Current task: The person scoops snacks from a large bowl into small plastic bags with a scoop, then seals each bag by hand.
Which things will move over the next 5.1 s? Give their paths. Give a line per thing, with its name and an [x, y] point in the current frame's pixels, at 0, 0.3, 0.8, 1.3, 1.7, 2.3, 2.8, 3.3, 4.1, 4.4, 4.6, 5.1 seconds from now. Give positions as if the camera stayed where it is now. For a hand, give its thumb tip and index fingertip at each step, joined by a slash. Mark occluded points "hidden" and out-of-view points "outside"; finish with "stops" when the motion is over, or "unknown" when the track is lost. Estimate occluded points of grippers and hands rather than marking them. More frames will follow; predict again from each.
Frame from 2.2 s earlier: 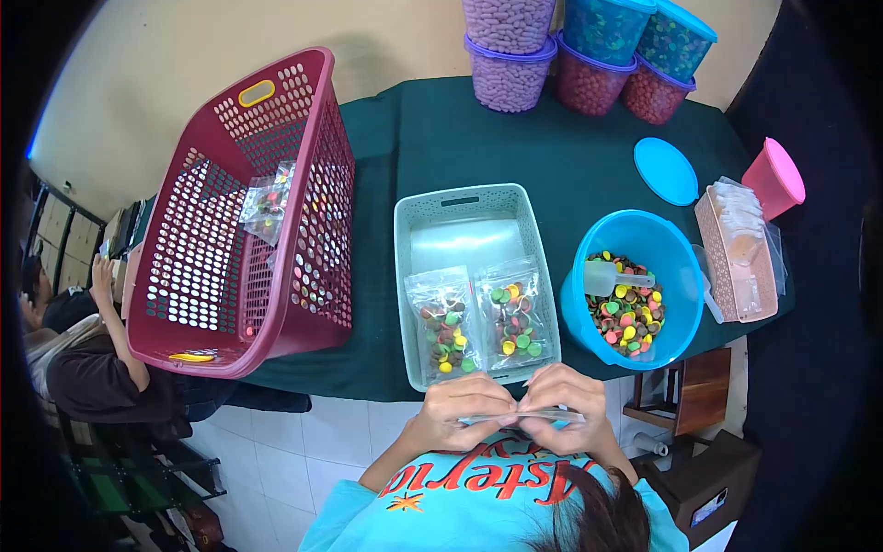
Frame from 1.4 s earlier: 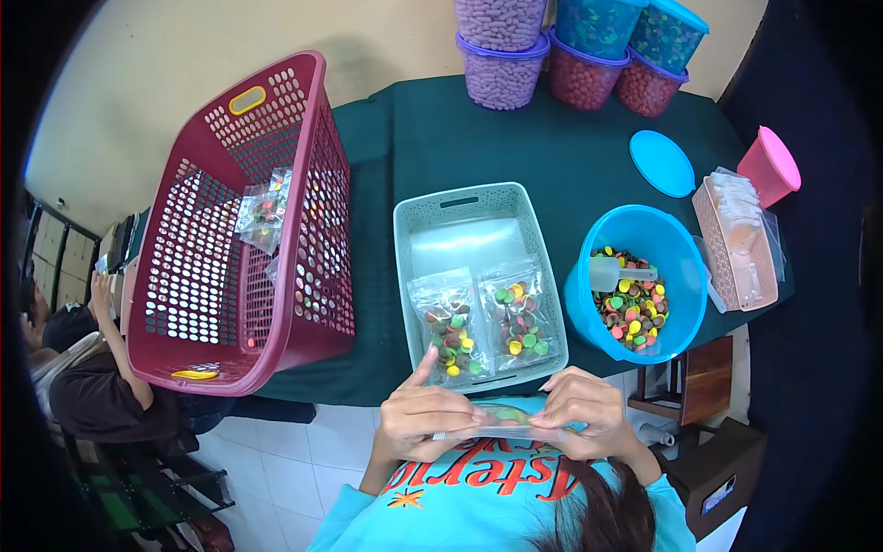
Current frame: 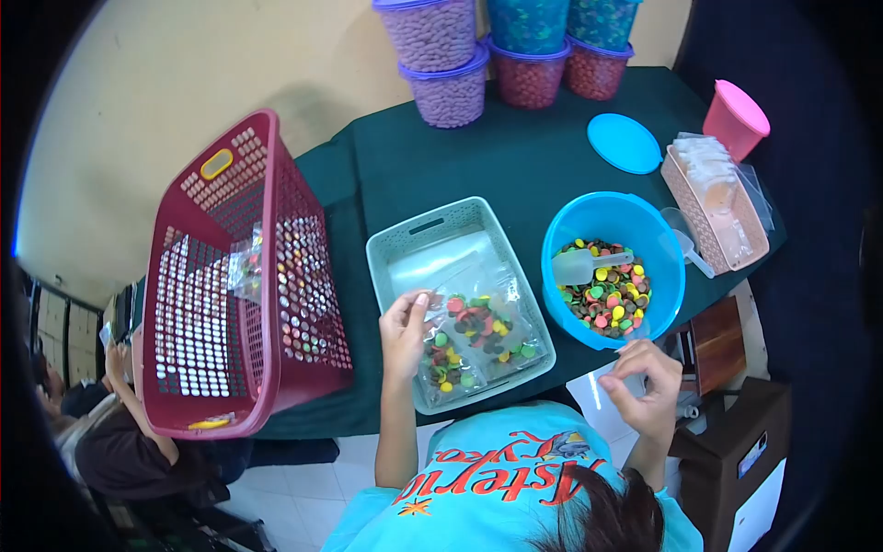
clear zip bag of colorful snacks: [476, 316] [500, 324] stops
clear plastic zip bag: hidden hidden hidden [736, 241] [736, 241] [734, 236] [753, 220] [778, 253] [700, 402] [643, 415] [595, 401] [569, 392]
left hand: [422, 297]/[432, 295] [465, 286]/[473, 288] [484, 303]/[468, 284] [738, 304]/[737, 297] [765, 269]/[766, 266] [730, 249]/[728, 222] [740, 218]/[742, 209] [775, 264]/[770, 257] [717, 434]/[731, 355] [663, 441]/[663, 367] [620, 437]/[623, 367] [584, 430]/[580, 365]
right hand: [597, 381]/[617, 379] [622, 394]/[638, 391] [719, 379]/[727, 379] [771, 377]/[774, 377] [776, 343]/[779, 343] [766, 268]/[764, 258] [757, 270]/[757, 249] [778, 297]/[779, 293] [728, 368]/[731, 361] [664, 400]/[653, 382] [620, 385]/[606, 372] [595, 365]/[595, 356]

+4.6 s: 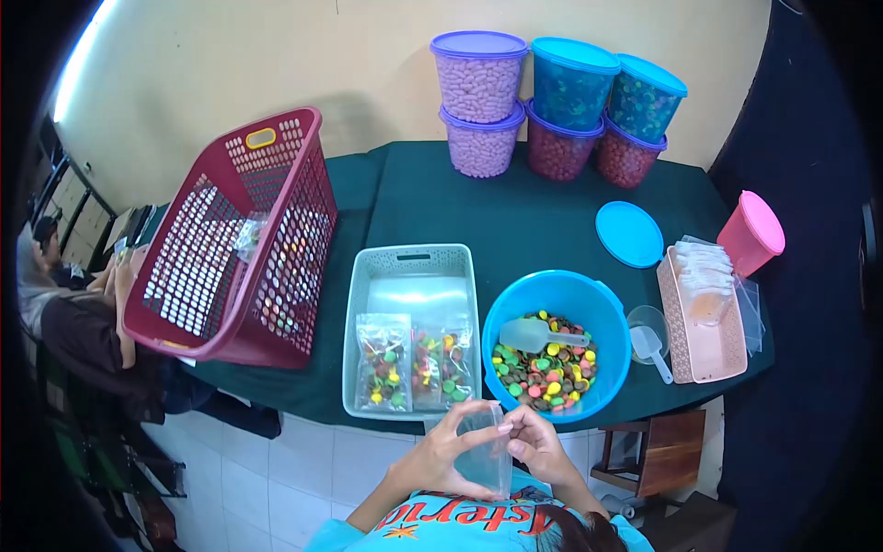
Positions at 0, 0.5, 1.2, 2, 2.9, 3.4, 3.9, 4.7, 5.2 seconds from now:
clear plastic zip bag: [479, 450] [459, 432] [481, 389] [565, 362] [558, 333] [552, 336] [558, 327] [544, 349] [542, 349]
left hand: [495, 493]/[508, 427] [460, 470]/[473, 411] [522, 458]/[527, 415] [598, 400]/[592, 405] [586, 382]/[579, 385] [602, 385]/[596, 388] [568, 355]/[560, 344] [475, 361]/[477, 355] [585, 389]/[596, 316]
right hand: [506, 444]/[500, 429] [490, 418]/[494, 411] [548, 420]/[539, 417] [630, 374]/[636, 370] [614, 373]/[624, 359] [625, 383]/[621, 352] [625, 341]/[616, 334] [610, 347]/[601, 354] [594, 364]/[591, 359]

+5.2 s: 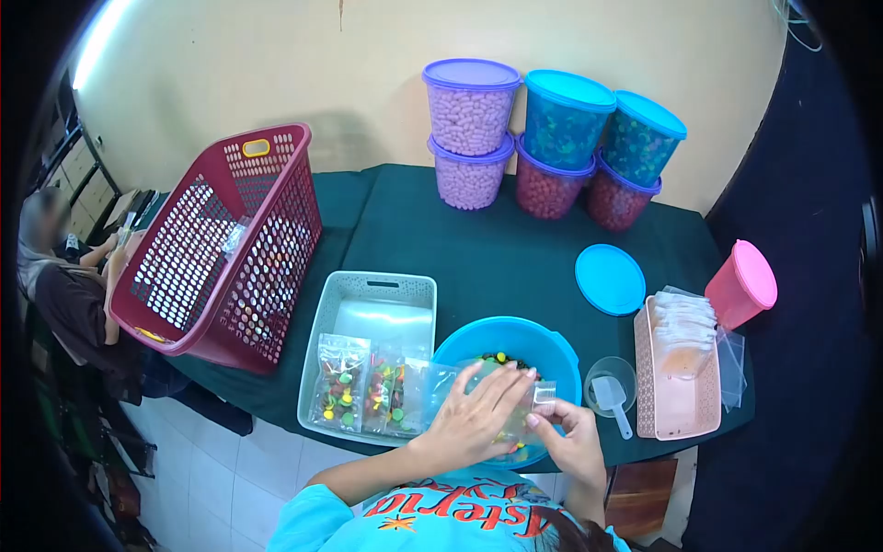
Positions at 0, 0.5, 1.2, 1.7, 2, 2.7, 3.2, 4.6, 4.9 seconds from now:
clear plastic zip bag: [476, 397] [464, 402] [441, 454] [454, 452] [450, 446] [436, 452] [442, 445] [439, 410] [458, 408]
large translucent plastic scoop: hidden hidden [482, 374] [487, 375] [493, 375] [504, 359] [473, 370] [513, 391] [518, 377]
left hand: [517, 442]/[531, 374] [487, 437]/[489, 370] [464, 491]/[430, 420] [471, 491]/[447, 415] [456, 488]/[450, 411] [437, 496]/[438, 418] [457, 484]/[436, 410] [446, 448]/[437, 379] [482, 440]/[460, 374]
right hand: [527, 420]/[527, 413] [566, 402]/[563, 421] [512, 381]/[507, 372] [517, 389]/[516, 374] [500, 387]/[520, 373] [522, 368]/[525, 355] [493, 383]/[484, 357] [520, 360]/[525, 371] [526, 344]/[543, 355]

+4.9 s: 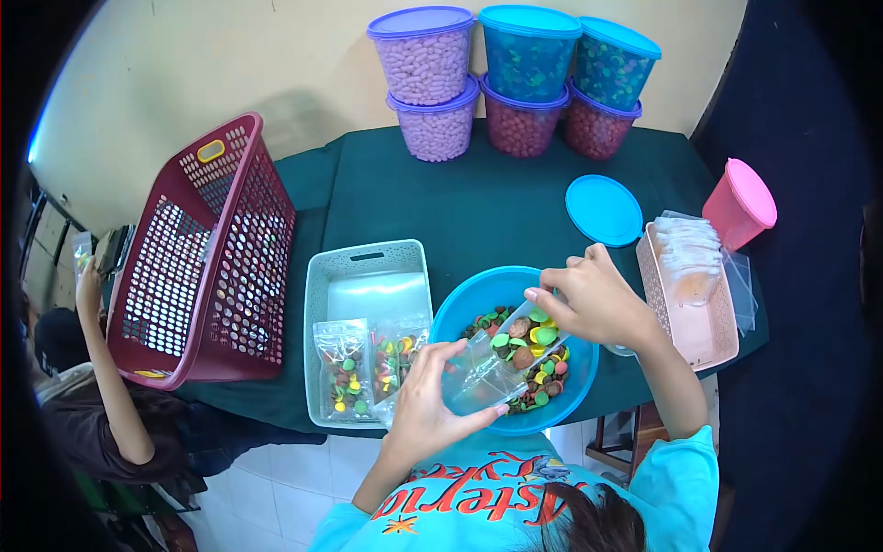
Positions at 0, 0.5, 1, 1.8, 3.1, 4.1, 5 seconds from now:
clear plastic zip bag: [469, 381] [482, 383] [419, 374] [487, 375] [394, 403] [492, 408] [496, 429]
large translucent plastic scoop: [528, 337] [511, 348] [519, 371] hidden [514, 373] [516, 320] [498, 340]
left hand: [502, 411]/[464, 343] [526, 404]/[475, 339] [458, 411]/[371, 318] [490, 375]/[492, 336] [319, 391]/[386, 364] [453, 351]/[519, 363] [449, 389]/[499, 375]
right hand: [531, 298]/[552, 306] [517, 308]/[546, 295] [518, 347]/[524, 330] [548, 310]/[522, 314] [527, 367]/[509, 357] [542, 299]/[542, 289] [512, 320]/[508, 309]

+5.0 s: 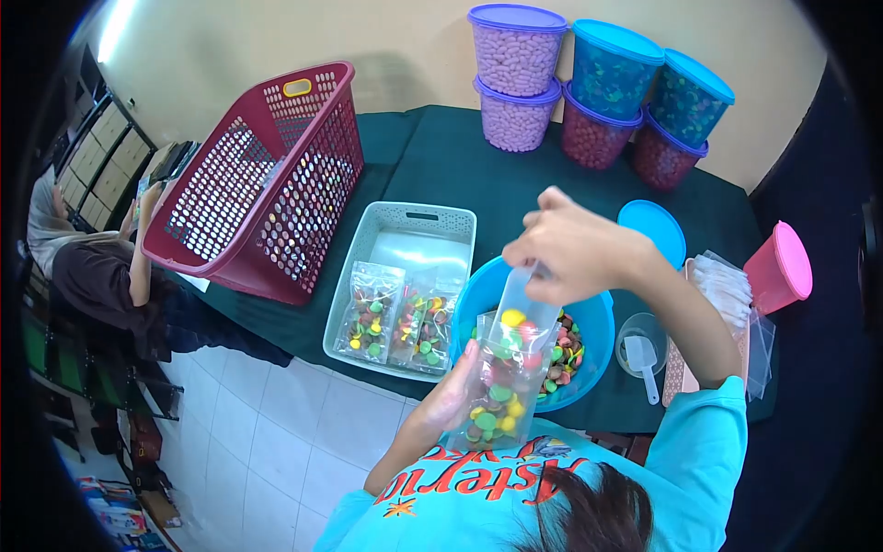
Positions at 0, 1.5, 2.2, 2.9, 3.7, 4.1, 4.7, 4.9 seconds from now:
clear plastic zip bag: [498, 391] [517, 401] [497, 439] [324, 438] [327, 389] [368, 333] [402, 326] [407, 321]
left hand: [468, 335]/[516, 342] [517, 356]/[525, 352] [486, 408]/[489, 404] [318, 413]/[323, 409] [308, 364]/[307, 366] [333, 299]/[344, 293] [385, 314]/[401, 300] [380, 313]/[398, 298]
right hand: [543, 282]/[542, 272] [558, 371]/[557, 375] [498, 411]/[501, 406] [327, 413]/[330, 409] [354, 365]/[368, 367] [372, 349]/[387, 328] [401, 325]/[431, 310] [400, 326]/[429, 314]

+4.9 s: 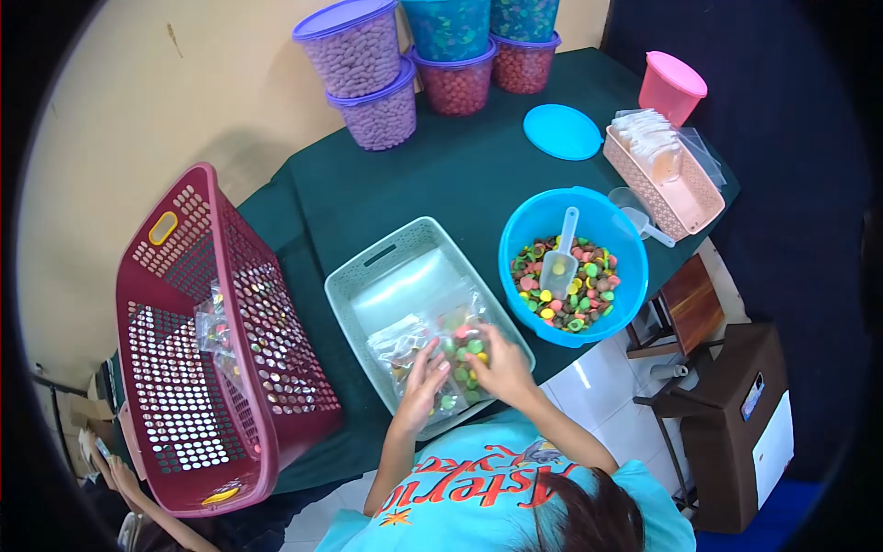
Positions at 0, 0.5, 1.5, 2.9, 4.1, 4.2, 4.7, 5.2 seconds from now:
clear zip bag of colorful snacks: [403, 357] [406, 369] [429, 373] [405, 394] [427, 356] [428, 356] [434, 375] [429, 375]
clear plastic zip bag: [466, 351] [462, 348] [463, 353] [457, 340] [454, 336] [453, 339] [454, 358] [451, 359]
left hand: [444, 365]/[436, 340] [418, 382]/[398, 356] [425, 366]/[401, 373] [413, 412]/[379, 371] [437, 354]/[371, 346] [441, 352]/[376, 344] [422, 366]/[381, 356] [431, 365]/[383, 337]
right hand: [466, 359]/[478, 328] [469, 353]/[490, 322] [453, 352]/[467, 333] [458, 359]/[452, 311] [445, 340]/[470, 294] [445, 343]/[467, 293] [446, 372]/[459, 321] [445, 350]/[457, 318]

